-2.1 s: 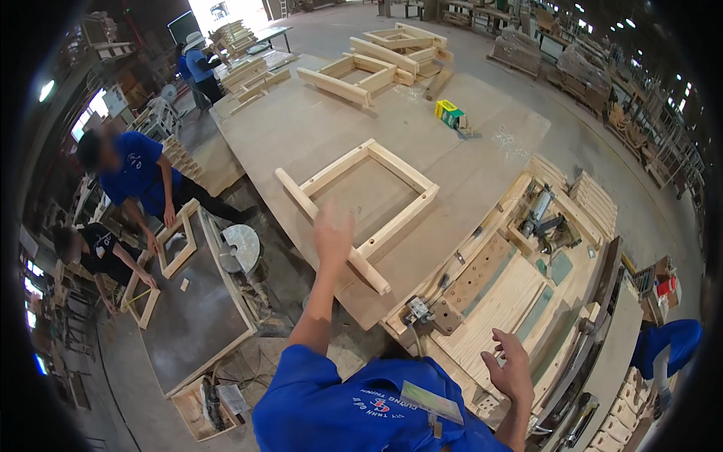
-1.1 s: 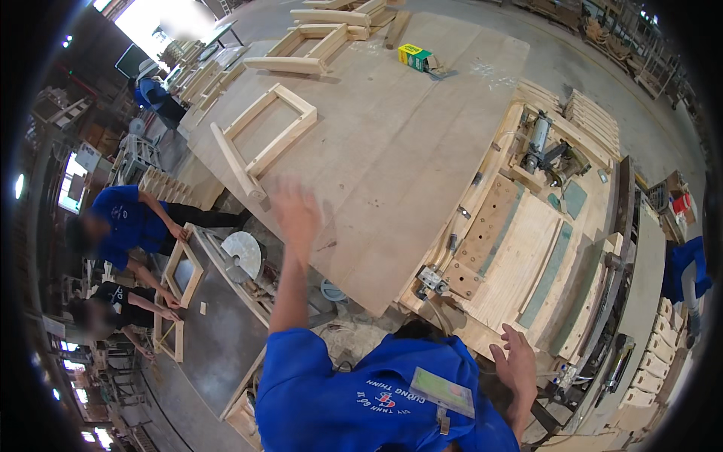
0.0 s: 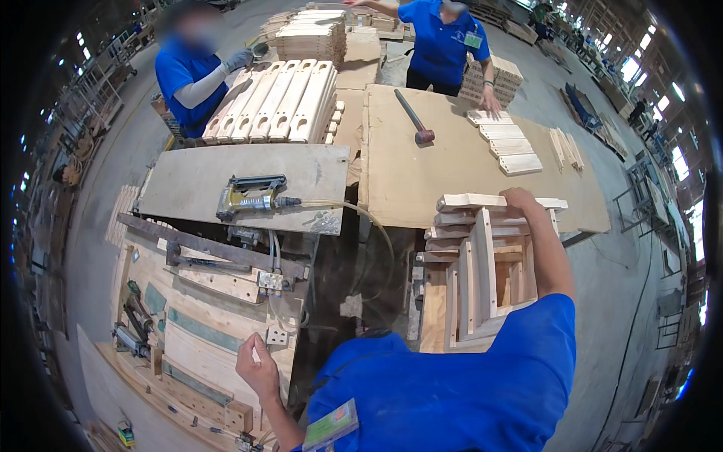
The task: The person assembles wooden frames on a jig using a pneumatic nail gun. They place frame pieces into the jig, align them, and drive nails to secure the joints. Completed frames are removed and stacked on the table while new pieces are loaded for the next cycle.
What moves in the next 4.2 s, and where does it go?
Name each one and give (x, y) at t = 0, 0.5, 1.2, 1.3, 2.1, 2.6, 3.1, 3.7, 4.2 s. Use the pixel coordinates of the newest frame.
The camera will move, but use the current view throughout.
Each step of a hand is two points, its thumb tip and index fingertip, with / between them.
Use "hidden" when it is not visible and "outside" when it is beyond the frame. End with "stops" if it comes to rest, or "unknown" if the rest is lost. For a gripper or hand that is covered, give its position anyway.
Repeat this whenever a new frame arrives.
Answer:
wooden frame with curved rail: (514, 258) (442, 194) (176, 356) (177, 354) (184, 356) (178, 359) (177, 364) (185, 356) (187, 363)
dark mallet: (203, 261) (203, 261) (203, 261) (203, 261) (203, 261) (203, 261) (203, 261) (188, 263) (180, 288)
left hand: (254, 342)/(252, 338) (240, 346)/(237, 341) (241, 363)/(232, 361) (233, 365)/(226, 364) (231, 373)/(225, 373) (228, 407)/(215, 403) (205, 379)/(198, 378) (207, 359)/(205, 360) (208, 360)/(207, 362)
right hand: (504, 213)/(496, 204) (465, 153)/(466, 131) (172, 294)/(182, 280) (174, 298)/(186, 287) (193, 312)/(185, 289) (230, 371)/(227, 365) (242, 313)/(231, 296) (213, 274)/(205, 255) (180, 296)/(190, 300)

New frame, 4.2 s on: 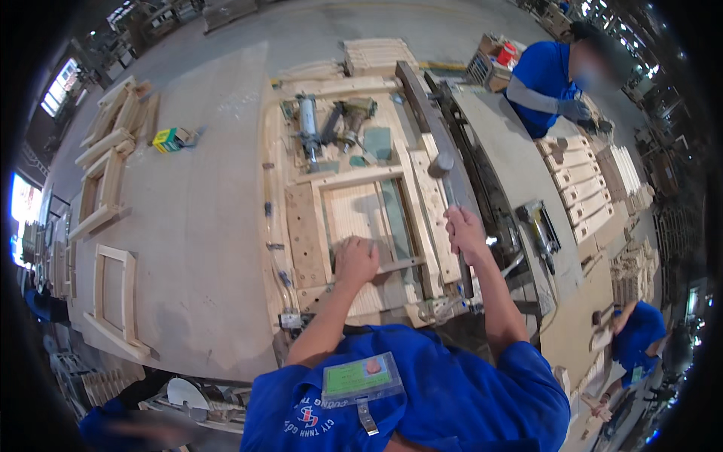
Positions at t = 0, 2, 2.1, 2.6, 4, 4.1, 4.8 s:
wooden frame with curved rail: (366, 226) (378, 220) (378, 220) (382, 224) (367, 221) stops
dark mallet: (450, 198) (449, 188) stops
pneumatic nail gun: (538, 229) (538, 229) (538, 229) (532, 227) (458, 252) (454, 227) (435, 176)
left hand: (376, 247)/(369, 243) (376, 248)/(370, 246) (372, 248)/(366, 247) (377, 247)/(372, 245) (449, 265)/(440, 276) (445, 243)/(437, 254) (428, 194)/(424, 204)
right hand: (453, 206)/(448, 217) (450, 206)/(458, 205) (479, 214)/(484, 207) (532, 239)/(544, 230) (446, 248)/(451, 245) (443, 220)/(447, 220) (418, 170)/(428, 172)

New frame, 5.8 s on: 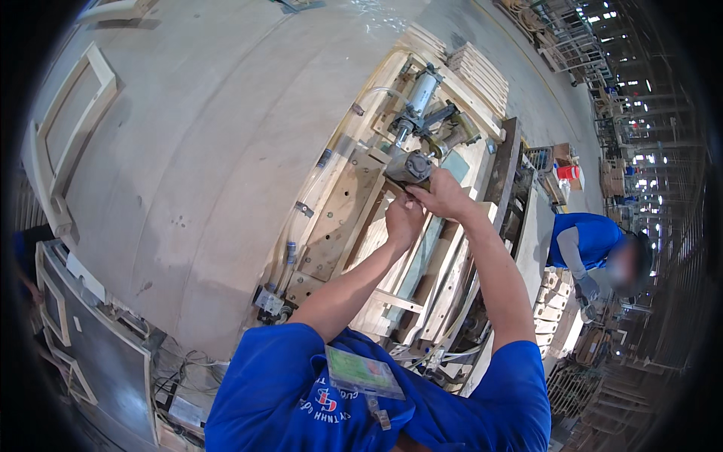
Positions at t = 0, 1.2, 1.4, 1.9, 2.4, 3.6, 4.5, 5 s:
wooden frame with curved rail: (401, 240) (401, 240) (401, 240) (401, 240) (401, 240) (403, 254) (406, 252) (519, 342)
pneumatic nail gun: (409, 175) (366, 282) (368, 280) (371, 277) (419, 271) (506, 350) (498, 349) (498, 349)
left hand: (415, 196)/(415, 194) (392, 290)/(395, 291) (392, 291)/(394, 289) (388, 282)/(394, 275) (312, 275)/(308, 270) (373, 305)/(379, 290) (378, 299)/(378, 284) (467, 338)/(450, 304)
right hand: (407, 192)/(419, 171) (372, 294)/(368, 268) (373, 292)/(368, 268) (379, 282)/(370, 264) (425, 269)/(424, 245) (499, 341)/(515, 332) (446, 353)/(446, 347) (501, 315)/(524, 298)

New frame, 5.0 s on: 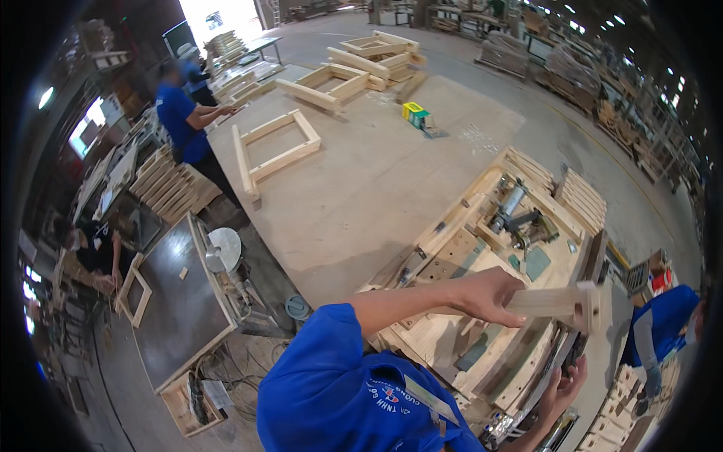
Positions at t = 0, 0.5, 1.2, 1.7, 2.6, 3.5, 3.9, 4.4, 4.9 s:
wooden frame with curved rail: (548, 307) (464, 268) (367, 216) (345, 202) (334, 203) stops
wooden frame with curved rail: hidden hidden hidden hidden hidden outside outside outside (504, 316)
left hand: (515, 327)/(508, 305) (431, 239)/(439, 244) (324, 205)/(321, 197) (381, 227)/(371, 214) (356, 239)/(353, 225) (458, 331)/(469, 316) (459, 403)/(470, 398) (457, 408)/(464, 403) (461, 365)/(475, 353)
right hand: (561, 370)/(585, 357) (490, 340)/(503, 321) (390, 242)/(396, 249) (379, 283)/(380, 274) (418, 336)/(424, 328) outside outside unknown

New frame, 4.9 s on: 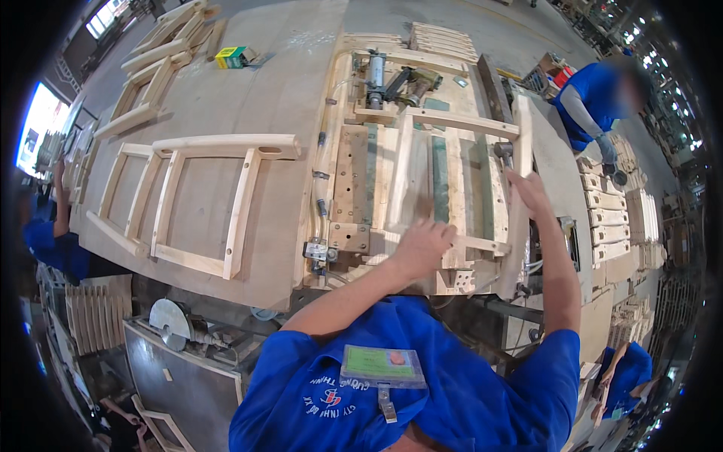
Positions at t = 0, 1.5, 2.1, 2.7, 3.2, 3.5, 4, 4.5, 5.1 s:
wooden frame with curved rail: (458, 183) (415, 199) (418, 181) (425, 177) (426, 178) (425, 178) (412, 181) (427, 178) (426, 181)
dark mallet: (505, 164) hidden hidden (513, 181) (501, 172) (553, 97) (450, 111) (494, 153) (483, 255)
left hand: (447, 252)/(452, 232) (400, 205)/(392, 199) (437, 214)/(436, 214) (434, 206)/(427, 204) stops
right hand: (506, 169)/(511, 181) (440, 227)/(440, 213) (526, 263)/(540, 250) (514, 223)/(526, 208) (501, 189)/(499, 191) (553, 119)/(535, 120) (460, 138)/(456, 155) (500, 164)/(495, 182) (482, 287)/(476, 299)

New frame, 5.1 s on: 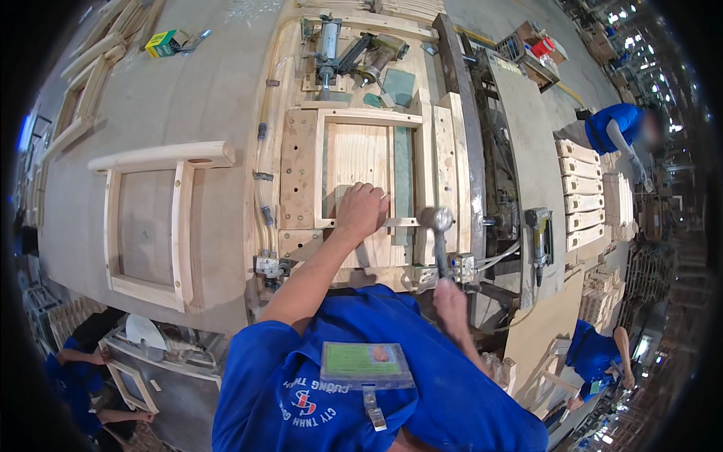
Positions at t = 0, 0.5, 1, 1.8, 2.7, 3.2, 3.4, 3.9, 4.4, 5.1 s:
wooden frame with curved rail: (372, 169) (367, 168) (371, 167) (366, 168) (355, 169) stops
dark mallet: (441, 249) (458, 213) (480, 148) hidden (456, 145) stops
pneumatic nail gun: (539, 237) (539, 237) (539, 237) hidden (449, 246) (442, 244) (441, 245) (444, 152) (434, 132) (328, 112)
left hand: (384, 196)/(377, 195) (390, 203)/(381, 205) (413, 207)/(396, 216) (412, 205)/(399, 208) (437, 260)/(424, 269) (428, 256)/(417, 260) (427, 256)/(416, 262) (426, 181)/(422, 184) (421, 162)/(416, 164) (350, 129)/(355, 133)
right hand: (442, 280)/(437, 290) (461, 247)/(450, 261) (469, 173)/(478, 171) (466, 196)/(474, 182) (441, 245)/(443, 244) (430, 244)/(435, 237) (431, 246)/(436, 238) (431, 144)/(434, 147) (416, 118)/(425, 124) (319, 122)/(321, 102)

